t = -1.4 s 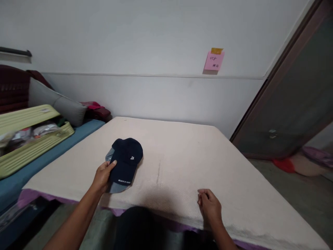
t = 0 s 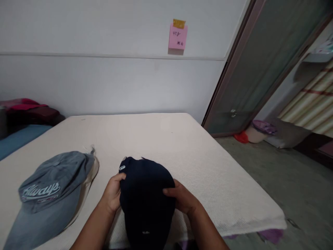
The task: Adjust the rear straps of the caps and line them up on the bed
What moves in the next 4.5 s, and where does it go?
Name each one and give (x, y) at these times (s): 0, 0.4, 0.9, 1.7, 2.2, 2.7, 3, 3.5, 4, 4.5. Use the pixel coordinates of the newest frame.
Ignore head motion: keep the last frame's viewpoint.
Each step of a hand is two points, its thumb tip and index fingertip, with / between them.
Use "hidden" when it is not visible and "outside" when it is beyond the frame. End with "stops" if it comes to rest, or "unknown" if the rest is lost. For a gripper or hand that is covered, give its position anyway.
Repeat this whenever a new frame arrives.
navy blue baseball cap: (148, 200) (149, 216) (152, 215) (154, 223) (154, 227) stops
left hand: (131, 178)/(132, 177) (145, 182)/(149, 192) (143, 174)/(145, 175) (153, 181)/(155, 187) (155, 184)/(155, 192) (155, 187)/(155, 196) (155, 188)/(158, 195) (152, 186)/(157, 188) (152, 186)/(155, 190) (152, 185)/(155, 193)
right hand: (164, 193)/(157, 181) (164, 176)/(158, 173) (166, 165)/(160, 170) (161, 182)/(162, 191) (159, 188)/(160, 196) (161, 188)/(162, 194) (159, 183)/(156, 185) (162, 185)/(160, 183) (163, 185)/(162, 182) (159, 189)/(157, 185)

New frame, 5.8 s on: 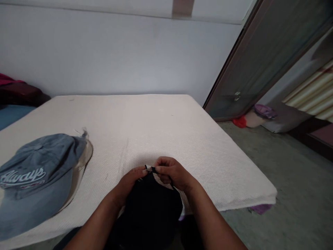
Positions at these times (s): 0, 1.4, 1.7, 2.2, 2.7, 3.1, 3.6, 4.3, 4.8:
navy blue baseball cap: (151, 210) (154, 215) (152, 211) (152, 212) (152, 214) (152, 215) (148, 189) (143, 162) (149, 159)
left hand: (149, 170)/(153, 173) (155, 178)/(158, 177) (151, 174)/(156, 174) (150, 177)/(152, 178) (153, 181)/(157, 177) (156, 174)/(157, 183) (127, 153)/(135, 155) (124, 152)/(128, 146) (131, 151)/(135, 146)
right hand: (156, 169)/(159, 169) (155, 173)/(153, 169) (159, 168)/(158, 174) (157, 171)/(162, 173) (155, 175)/(155, 173) (153, 176)/(154, 174) (169, 162)/(167, 159) (174, 175)/(168, 167) (181, 169)/(178, 163)

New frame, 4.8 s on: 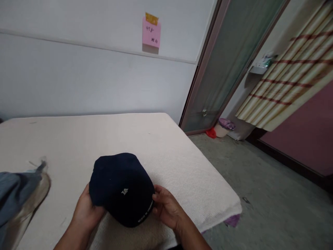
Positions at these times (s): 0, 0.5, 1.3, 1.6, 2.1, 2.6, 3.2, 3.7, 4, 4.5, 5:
navy blue baseball cap: (122, 187) (163, 134) (169, 138) stops
gray-blue "Always" cap: (13, 197) (13, 197) (13, 197) (13, 197) (13, 197) hidden hidden (60, 201) (88, 193) (59, 227) (36, 241)
left hand: (100, 182)/(104, 176) (112, 182)/(116, 179) (78, 195)/(74, 195) (50, 204)/(47, 205) outside/(4, 218) outside/(8, 213) outside (92, 212)/(104, 224) (83, 224)/(89, 243) (72, 191)/(91, 192) (57, 208)/(66, 202)
right hand: (152, 195)/(151, 188) (176, 147)/(177, 143) (170, 165)/(171, 163) (165, 169)/(166, 167) (138, 180)/(140, 178) (116, 190)/(119, 188) (111, 192)/(111, 192) unknown

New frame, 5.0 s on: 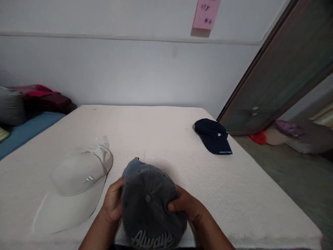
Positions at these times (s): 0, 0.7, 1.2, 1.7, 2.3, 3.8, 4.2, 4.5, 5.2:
gray-blue "Always" cap: (151, 205) (157, 213) (159, 216) (161, 219) (161, 223) (157, 231) stops
left hand: (132, 179)/(136, 176) (145, 183)/(146, 176) (147, 172)/(148, 171) (152, 171)/(153, 172) (159, 178)/(161, 177) (157, 183)/(159, 188) (156, 182)/(158, 189) (155, 180)/(157, 190) (154, 181)/(155, 190)
right hand: (171, 206)/(157, 186) (185, 174)/(179, 160) (191, 169)/(190, 156) (174, 176)/(173, 159) (165, 173)/(162, 160) (162, 180)/(164, 182) stops

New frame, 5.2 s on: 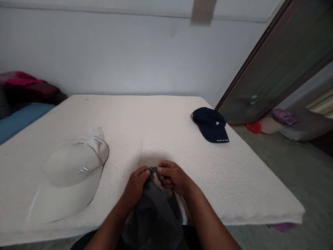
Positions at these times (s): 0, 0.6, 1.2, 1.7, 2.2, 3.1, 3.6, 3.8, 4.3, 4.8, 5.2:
left hand: (151, 170)/(152, 178) (152, 173)/(154, 180) (153, 173)/(153, 182) (153, 173)/(155, 182) (155, 174)/(158, 178) stops

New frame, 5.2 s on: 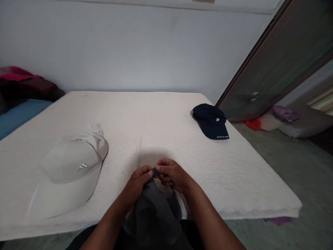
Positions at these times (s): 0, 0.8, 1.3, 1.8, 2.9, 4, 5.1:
left hand: (155, 171)/(156, 175) (154, 173)/(156, 177) (155, 174)/(155, 178) (157, 175)/(156, 177) (156, 178)/(155, 180) stops
right hand: (155, 167)/(159, 170) (156, 172)/(154, 168) (156, 169)/(153, 166) (154, 167)/(154, 167) (168, 160)/(167, 160) (160, 175)/(158, 172) (159, 176)/(158, 175)

